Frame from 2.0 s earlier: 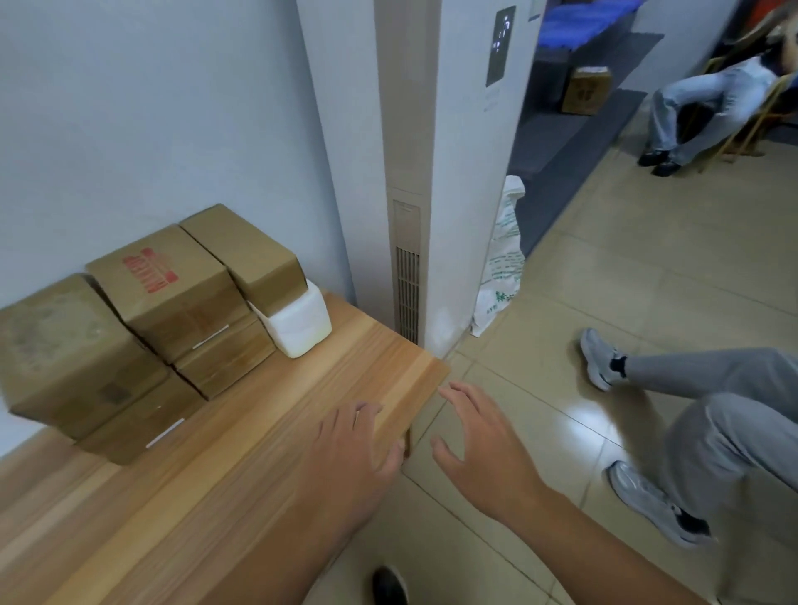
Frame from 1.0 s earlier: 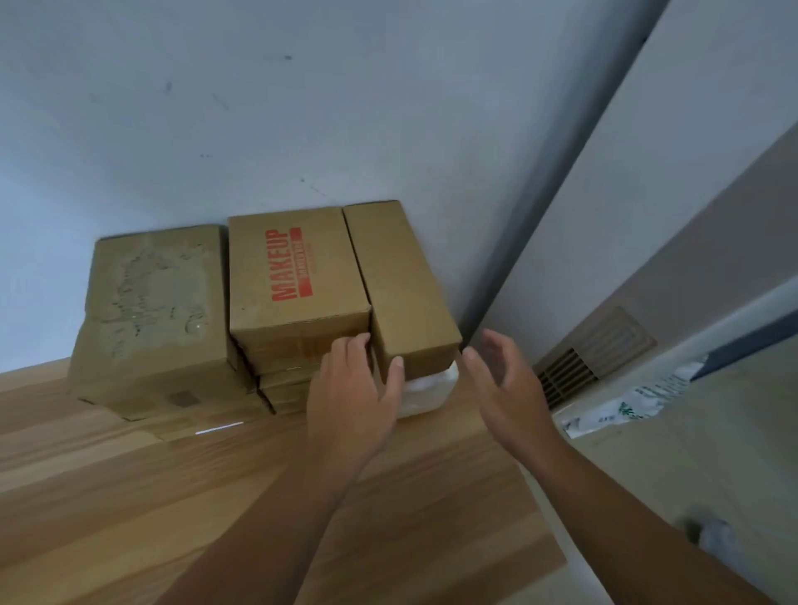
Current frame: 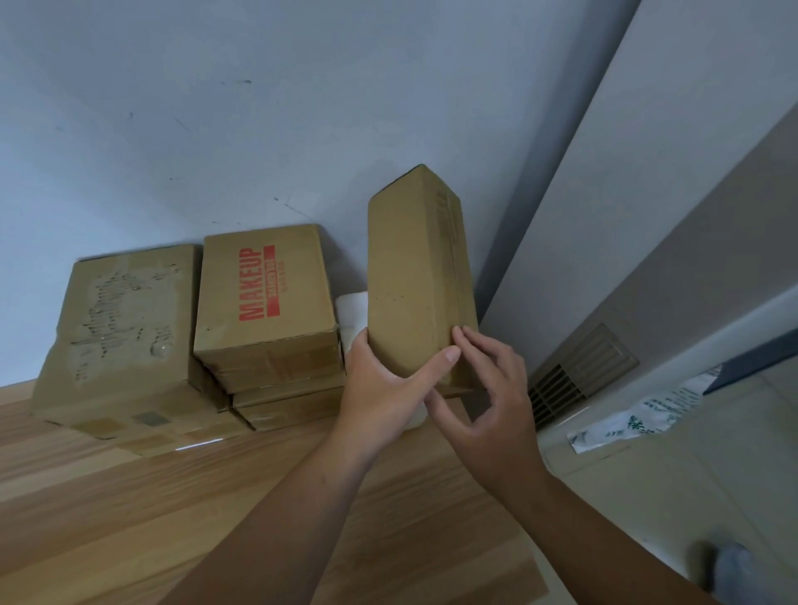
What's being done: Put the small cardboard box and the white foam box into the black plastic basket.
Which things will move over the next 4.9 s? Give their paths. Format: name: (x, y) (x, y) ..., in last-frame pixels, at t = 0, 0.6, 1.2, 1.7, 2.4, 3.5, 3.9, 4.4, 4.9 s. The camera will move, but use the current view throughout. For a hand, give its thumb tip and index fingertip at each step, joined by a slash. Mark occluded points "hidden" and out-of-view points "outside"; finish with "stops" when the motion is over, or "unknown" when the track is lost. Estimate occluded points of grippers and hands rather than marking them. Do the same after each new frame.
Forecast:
long narrow cardboard box: (420, 281) (472, 307) (440, 350) outside hidden hidden hidden hidden hidden
left hand: (459, 351)/(393, 321) (421, 365)/(475, 359) (450, 454)/(407, 404) outside unknown
right hand: (429, 392)/(453, 334) (538, 354)/(479, 350) (504, 431)/(474, 368) outside unknown

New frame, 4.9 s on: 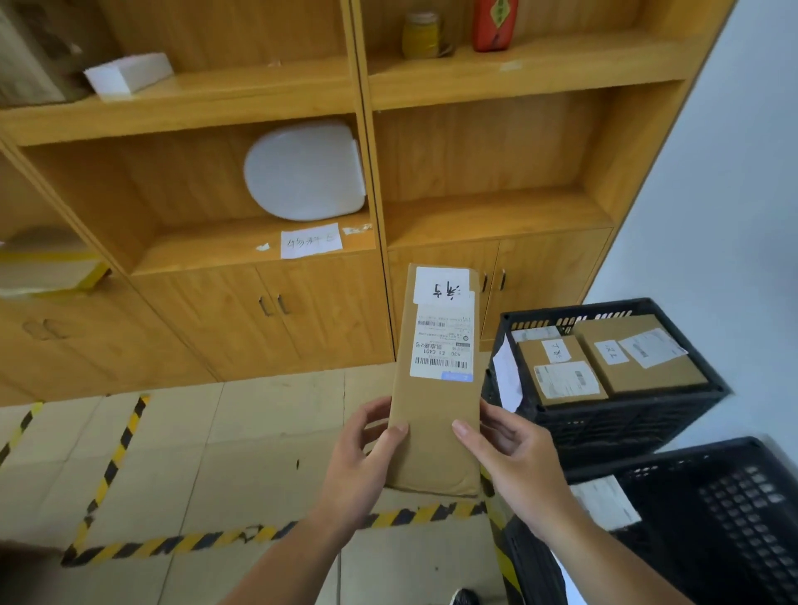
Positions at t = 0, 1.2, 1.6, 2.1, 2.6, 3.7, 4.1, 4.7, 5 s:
long narrow cardboard box: (438, 378) (710, 329) (795, 417) (754, 486) (699, 484) (694, 486) (694, 486) (694, 486) hidden
left hand: (403, 412)/(402, 392) (650, 346)/(663, 333) (721, 424)/(735, 407) (698, 483)/(698, 473) (672, 470)/(688, 447) (676, 461)/(700, 452) (779, 449)/outside outside outside
right hand: (464, 424)/(469, 390) (687, 375)/(714, 379) (751, 455)/outside (706, 504)/(744, 525) (662, 499)/(699, 515) (682, 502)/(722, 538) outside outside outside

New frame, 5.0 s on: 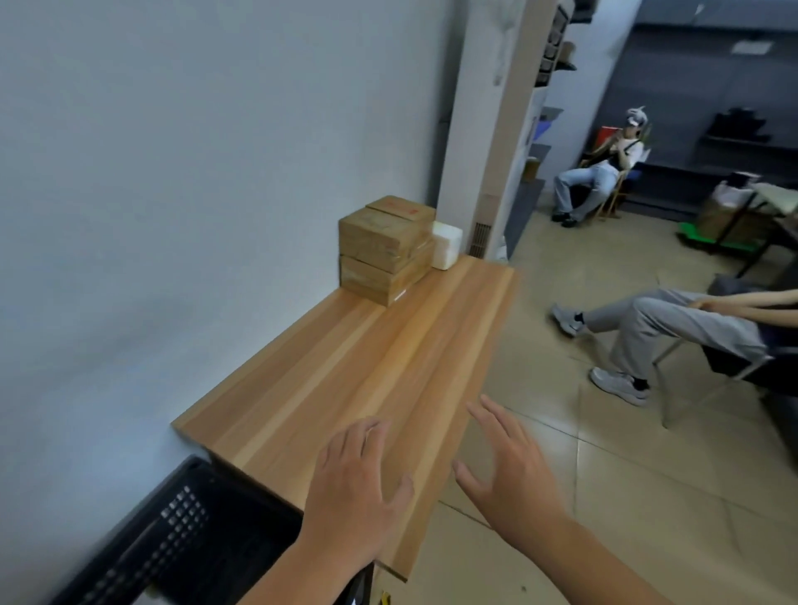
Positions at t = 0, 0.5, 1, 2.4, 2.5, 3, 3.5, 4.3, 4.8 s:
white foam box: (446, 246) (446, 246) (446, 246) (446, 246) (446, 246) (446, 246) (437, 236) (470, 224) (484, 226)
left hand: (419, 459)/(397, 401) (507, 388)/(485, 351) (555, 328)/(534, 305) (527, 238)/(512, 230) (524, 235)/(509, 227) (486, 229)/(470, 224) (460, 239)/(440, 236) (497, 221)/(468, 205) (496, 202)/(481, 213)
right hand: (458, 466)/(471, 410) (529, 393)/(537, 354) (571, 337)/(576, 310) (537, 239)/(533, 226) (536, 236)/(531, 224) (503, 233)/(494, 222) (465, 236)/(457, 220) (480, 195)/(477, 200) (503, 211)/(484, 198)

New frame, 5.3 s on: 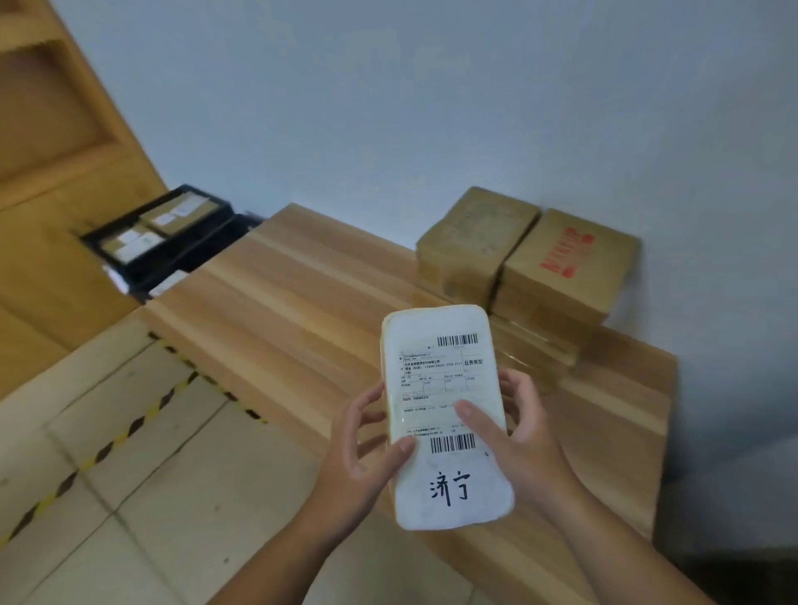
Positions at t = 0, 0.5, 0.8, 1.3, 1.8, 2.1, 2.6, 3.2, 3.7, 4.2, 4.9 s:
white foam box: (445, 415) (226, 396) (95, 405) (12, 384) outside outside outside outside (58, 189) (134, 188) (206, 238)
left hand: (415, 440)/(387, 386) (144, 439)/(146, 397) (1, 462)/(6, 431) outside outside outside outside outside (29, 184)/(42, 184) (119, 193)/(129, 185) (190, 241)/(199, 231)
right hand: (458, 410)/(484, 375) (229, 388)/(238, 349) (114, 404)/(125, 374) (30, 366)/(38, 348) outside outside outside outside (54, 190)/(81, 181) (115, 189)/(154, 188) (202, 248)/(225, 245)

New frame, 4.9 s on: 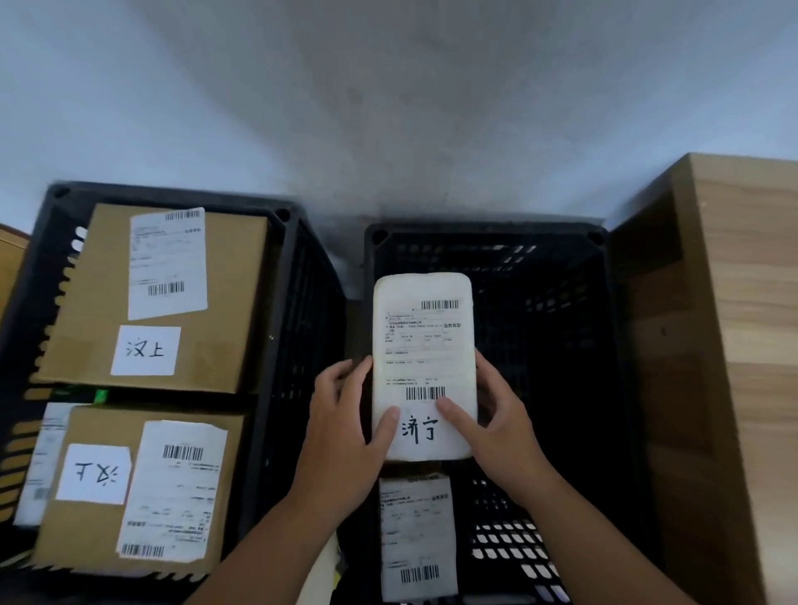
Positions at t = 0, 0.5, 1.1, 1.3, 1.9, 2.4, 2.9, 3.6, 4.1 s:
white foam box: (424, 367) (421, 362) (427, 343) (427, 343) (427, 343) hidden hidden hidden hidden
left hand: (394, 406)/(367, 352) (390, 425)/(364, 367) outside/(782, 471) unknown
right hand: (441, 404)/(466, 349) (434, 389)/(475, 341) outside unknown

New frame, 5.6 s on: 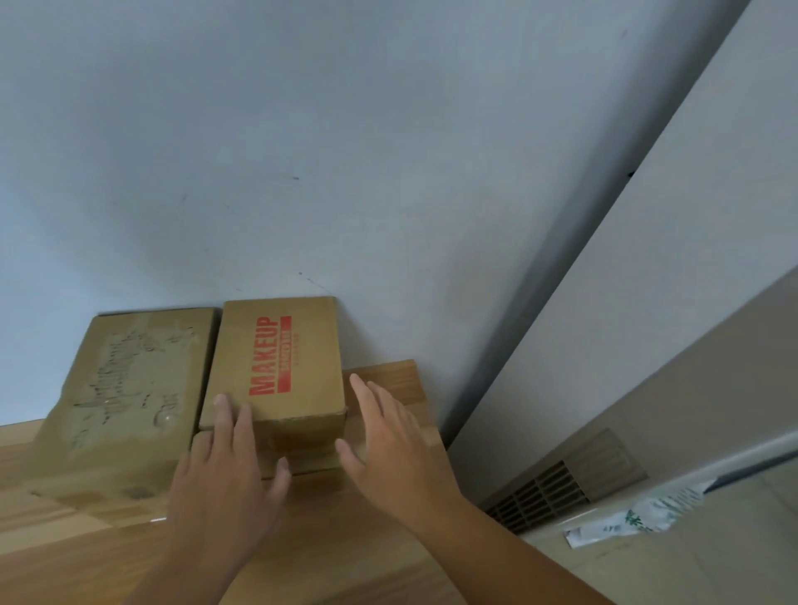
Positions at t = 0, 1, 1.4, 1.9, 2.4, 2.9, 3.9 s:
cardboard box with red MAKEUP print: (277, 372) (297, 371) (326, 369) (351, 361) (363, 426) outside hidden
left hand: (279, 485)/(238, 429) (295, 451)/(238, 387) (324, 488)/(251, 374) (337, 454)/(261, 361) (338, 479)/(266, 435) outside unknown
right hand: (338, 431)/(354, 366) (336, 423)/(354, 364) (383, 378)/(385, 350) (442, 387)/(424, 341) (429, 479)/(451, 370) outside/(244, 542) unknown

